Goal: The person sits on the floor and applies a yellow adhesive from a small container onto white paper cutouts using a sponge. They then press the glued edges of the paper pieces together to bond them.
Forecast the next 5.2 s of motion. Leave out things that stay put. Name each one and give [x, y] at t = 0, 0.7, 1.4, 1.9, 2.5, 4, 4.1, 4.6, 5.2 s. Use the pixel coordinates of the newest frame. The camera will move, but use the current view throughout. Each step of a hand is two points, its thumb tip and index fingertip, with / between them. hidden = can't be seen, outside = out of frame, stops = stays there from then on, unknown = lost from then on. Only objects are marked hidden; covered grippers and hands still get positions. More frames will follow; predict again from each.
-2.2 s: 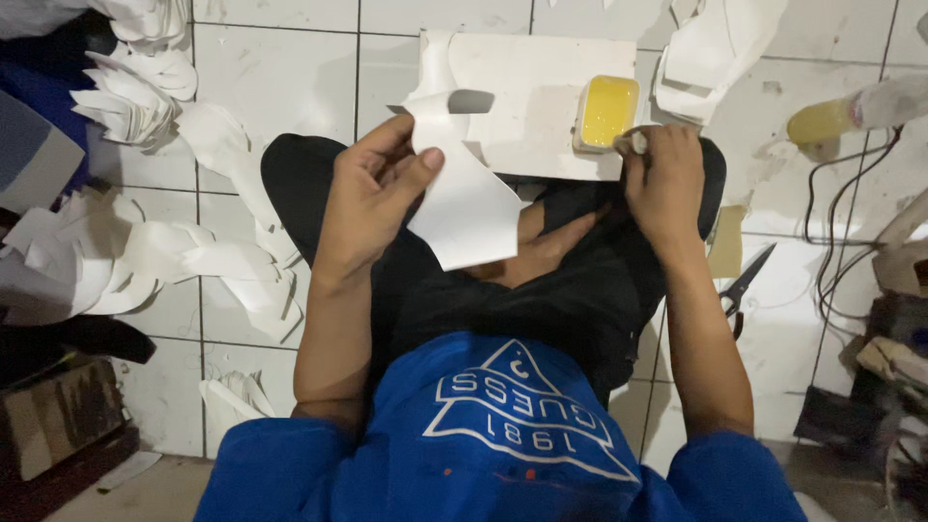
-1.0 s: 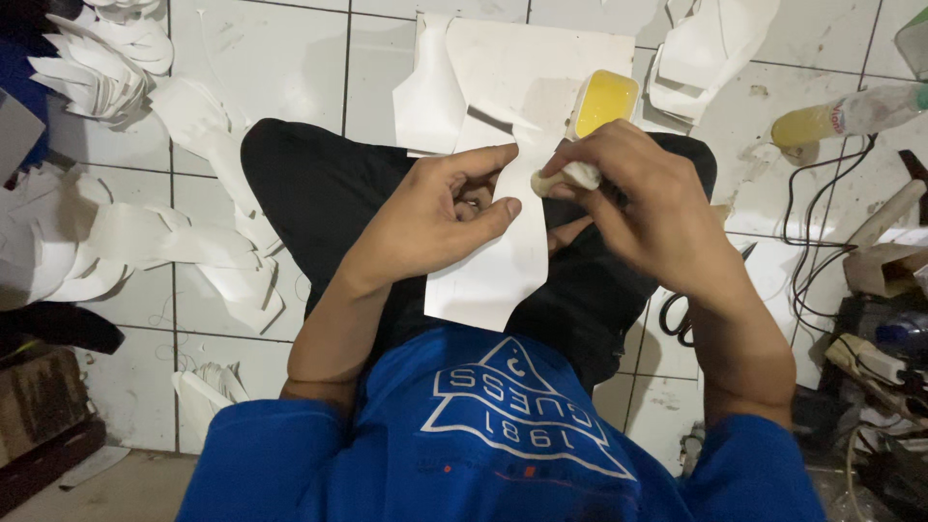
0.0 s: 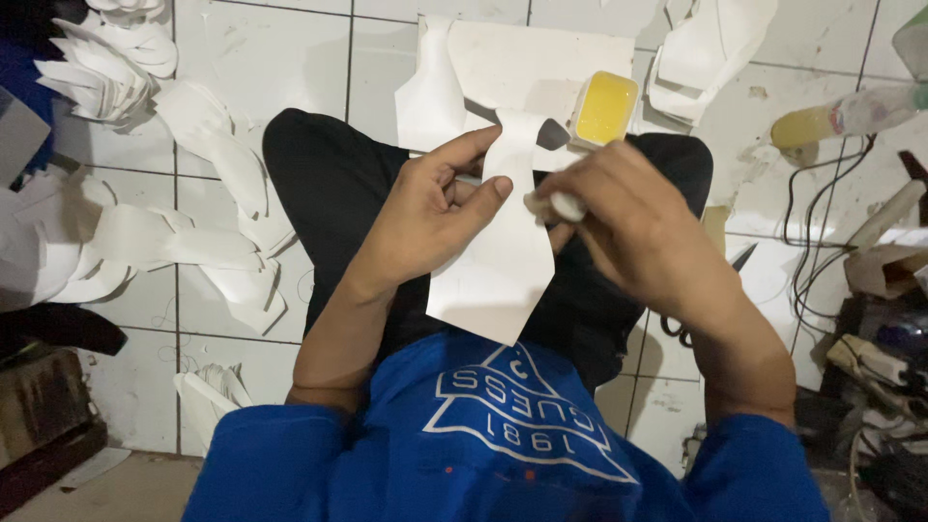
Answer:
long white hourglass-shaped paper cutout: [510, 188] [493, 182] [488, 160] [481, 147] [487, 158] outside outside outside [498, 1]
small glue sponge: [554, 206] [548, 180] [546, 189] [598, 186] [554, 197] [693, 160] [696, 161] [664, 132] [616, 99]
left hand: [506, 192]/[506, 141] [511, 228]/[513, 156] [505, 195]/[509, 132] [500, 185]/[490, 113] [502, 196]/[501, 128] outside outside outside [452, 97]/[423, 72]
right hand: [549, 225]/[547, 201] [573, 191]/[541, 177] [548, 205]/[528, 185] [587, 193]/[584, 186] [579, 205]/[543, 200] [683, 169]/[685, 159] [694, 169]/[691, 163] [657, 142]/[658, 137] [618, 112]/[618, 106]

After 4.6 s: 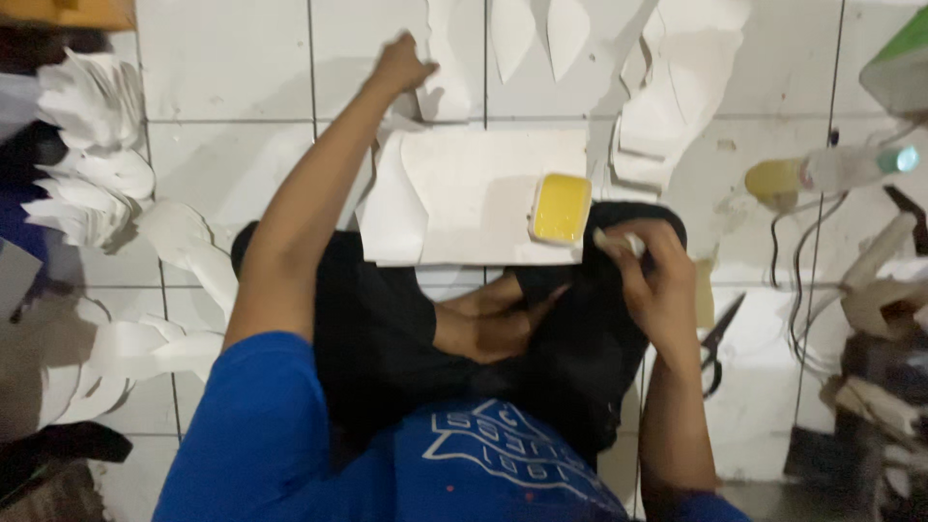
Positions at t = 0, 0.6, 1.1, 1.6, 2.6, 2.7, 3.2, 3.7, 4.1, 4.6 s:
long white hourglass-shaped paper cutout: [451, 58] [442, 133] stops
long white hourglass-shaped paper cutout: [392, 203] [399, 184] [394, 203] [439, 263] [438, 355] [450, 368] [458, 388] [454, 390] [452, 384] [448, 365]
small glue sponge: [619, 242] [574, 198] [568, 198] [578, 241] [595, 339] [570, 362] [555, 372] [554, 361] [539, 379] [517, 419]
left hand: [453, 71]/[421, 48] [417, 198]/[385, 181] [394, 213]/[397, 186] [436, 266]/[447, 263] [470, 374]/[453, 337] [476, 397]/[465, 338] [481, 417]/[479, 375] [480, 412]/[477, 373] [478, 403]/[467, 363] [470, 377]/[460, 355]
right hand: [614, 251]/[614, 247] [577, 209]/[576, 205] [576, 211]/[569, 201] [571, 255]/[582, 247] [576, 347]/[587, 335] [551, 376]/[563, 358] [542, 375]/[545, 364] [537, 366]/[545, 354] [527, 388]/[527, 378] [518, 422]/[506, 418]

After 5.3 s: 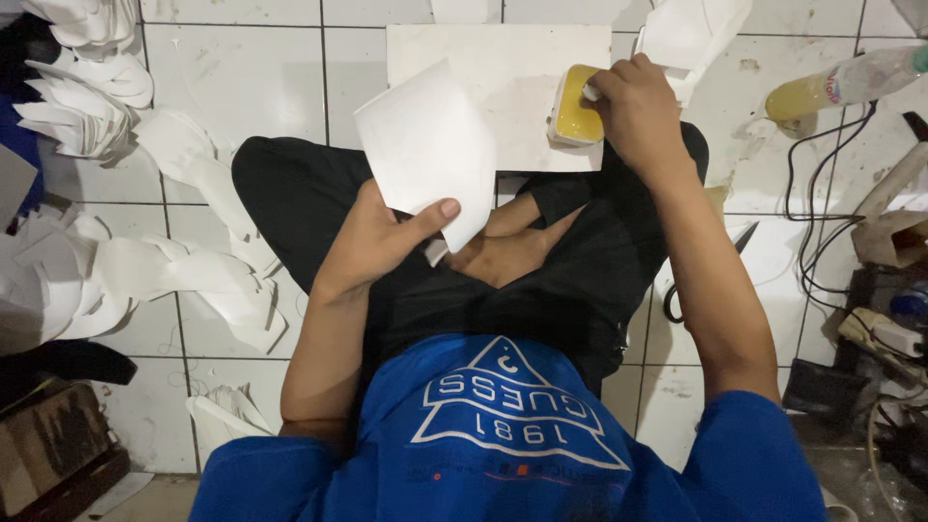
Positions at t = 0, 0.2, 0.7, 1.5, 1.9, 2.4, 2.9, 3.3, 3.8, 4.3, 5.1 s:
long white hourglass-shaped paper cutout: [432, 162] [441, 161] [452, 155] [481, 164] [465, 139] [502, 184] [508, 205] [503, 193] [511, 214] [500, 214] [481, 193]
small glue sponge: [592, 91] [592, 94] [590, 153] [543, 199] [551, 274] [521, 273] [549, 189] [533, 221] [556, 205] [544, 224] [548, 244]
left hand: [455, 212]/[457, 186] [450, 204]/[455, 192] [466, 193]/[465, 199] [482, 205]/[481, 201] [462, 171]/[464, 159] [498, 215]/[501, 184] [495, 234]/[504, 206] [496, 219]/[498, 222] [501, 234]/[502, 199] [506, 246]/[517, 181] [484, 207]/[480, 136]
right hand: [593, 105]/[600, 101] [594, 108]/[598, 102] [594, 173]/[593, 155] [545, 212]/[532, 193] [537, 290]/[534, 284] [508, 299]/[497, 285] [548, 202]/[541, 185] [544, 231]/[523, 217] [562, 215]/[549, 196] [550, 230]/[530, 222] [574, 230]/[536, 239]

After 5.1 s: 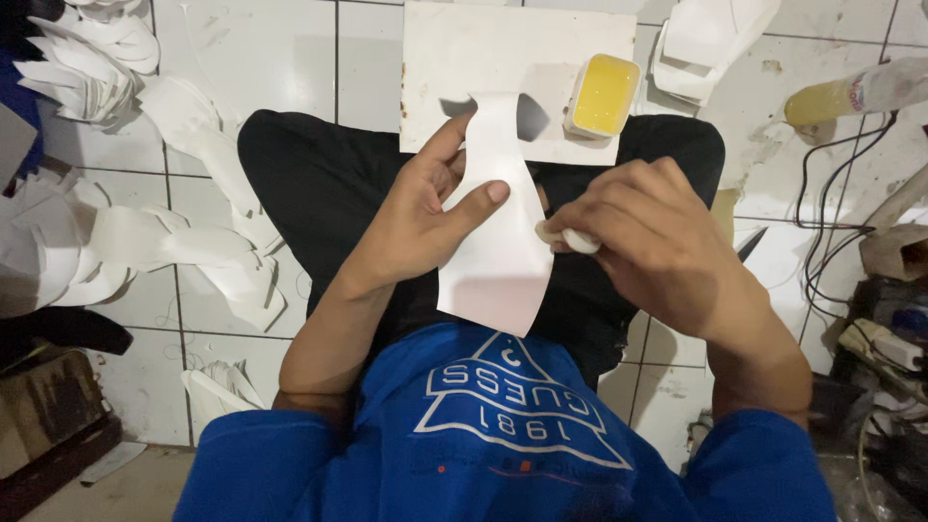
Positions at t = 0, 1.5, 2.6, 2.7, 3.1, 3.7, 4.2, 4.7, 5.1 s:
long white hourglass-shaped paper cutout: [496, 181] [383, 102] outside outside outside stops
small glue sponge: [567, 236] [673, 173] [701, 156] [703, 157] [680, 129] [669, 116] [614, 78] [589, 81] [590, 80]
small container of yellow adhesive: [603, 96] [603, 96] [603, 96] [603, 96] [603, 96] [601, 94] [559, 90] stops
left hand: [505, 194]/[505, 121] [373, 46]/outside outside outside outside [590, 156]/[594, 54] [553, 148]/[544, 61] stops
right hand: [595, 224]/[555, 230] [671, 177]/[671, 170] [698, 163]/[698, 158] [700, 163]/[701, 158] [677, 131]/[679, 130] [669, 123]/[680, 122] [620, 86]/[617, 93] [593, 93]/[586, 91] [589, 99]/[589, 89]

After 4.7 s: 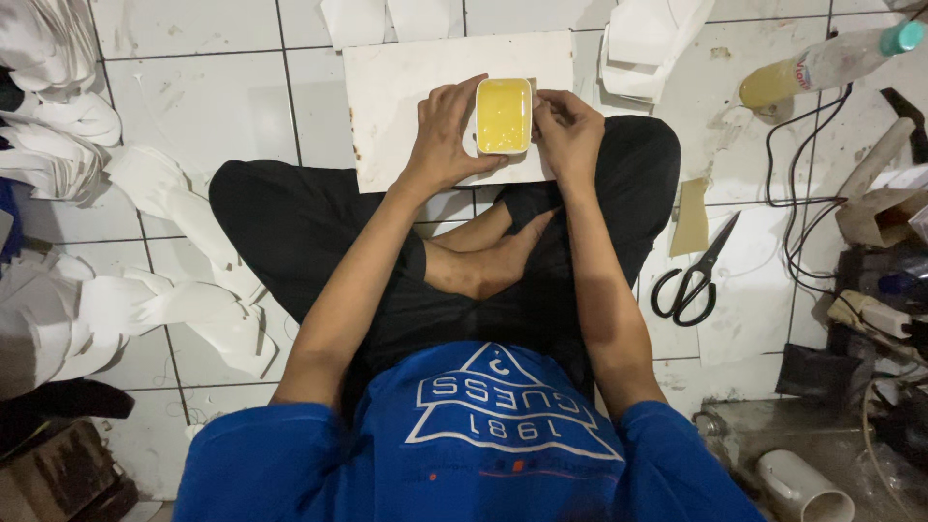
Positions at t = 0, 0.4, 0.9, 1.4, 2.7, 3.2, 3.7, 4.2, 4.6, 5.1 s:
long white hourglass-shaped paper cutout: [419, 17] [419, 17] [419, 17] [419, 17] [419, 17] [419, 17] [419, 17] outside outside [406, 68]
small glue sponge: [535, 99] [535, 99] [546, 105] [544, 110] [568, 114] stops
small container of yellow adhesive: [503, 116] [502, 115] [511, 115] [512, 115] [531, 114] stops
white leaf-shaped paper cutout: outside outside outside outside outside outside outside outside [714, 17] [655, 170]
left hand: [511, 170]/[487, 89] [513, 166]/[484, 88] [521, 168]/[493, 84] [522, 162]/[492, 82] [448, 134]/[443, 118] [288, 76]/[304, 119] [302, 65]/[289, 43] outside outside [390, 90]/outside
right hand: [540, 110]/[534, 108] [536, 118]/[535, 107] [554, 126]/[557, 118] [551, 131]/[583, 116] [620, 150]/[642, 132] outside outside outside outside [659, 171]/[662, 132]

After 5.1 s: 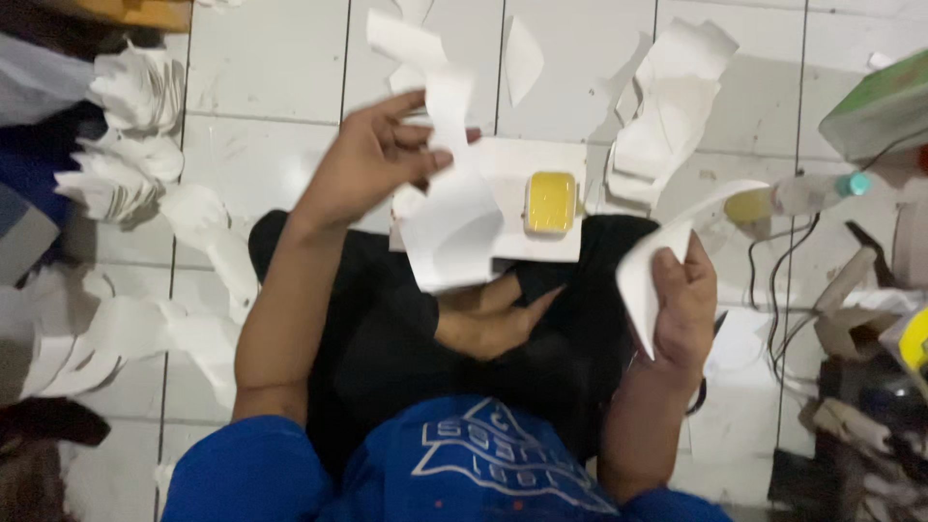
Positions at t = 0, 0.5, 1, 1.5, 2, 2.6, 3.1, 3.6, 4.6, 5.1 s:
long white hourglass-shaped paper cutout: [450, 152] [475, 318] [485, 353] [492, 355] [492, 358] [493, 355] [503, 341] [497, 340] [507, 340] [499, 342]
white leaf-shaped paper cutout: [655, 261] [575, 331] [570, 364] [566, 368] [560, 378] [559, 384] [543, 402] [520, 408] [499, 399] [493, 397]
left hand: [453, 169]/[441, 94] [474, 343]/[497, 326] [476, 382]/[506, 335] [471, 393]/[510, 356] [473, 403]/[486, 407] [488, 424]/[502, 384] [481, 403]/[490, 377] [477, 407]/[473, 376] [491, 402]/[482, 358] [487, 393]/[482, 376]
right hand: [661, 261]/[663, 230] [561, 340]/[585, 314] [559, 381]/[593, 353] [544, 378]/[584, 354] [536, 384]/[578, 364] [527, 387]/[566, 376] [522, 399]/[537, 395] [508, 407]/[512, 400] [512, 394]/[523, 395] [508, 393]/[524, 391]

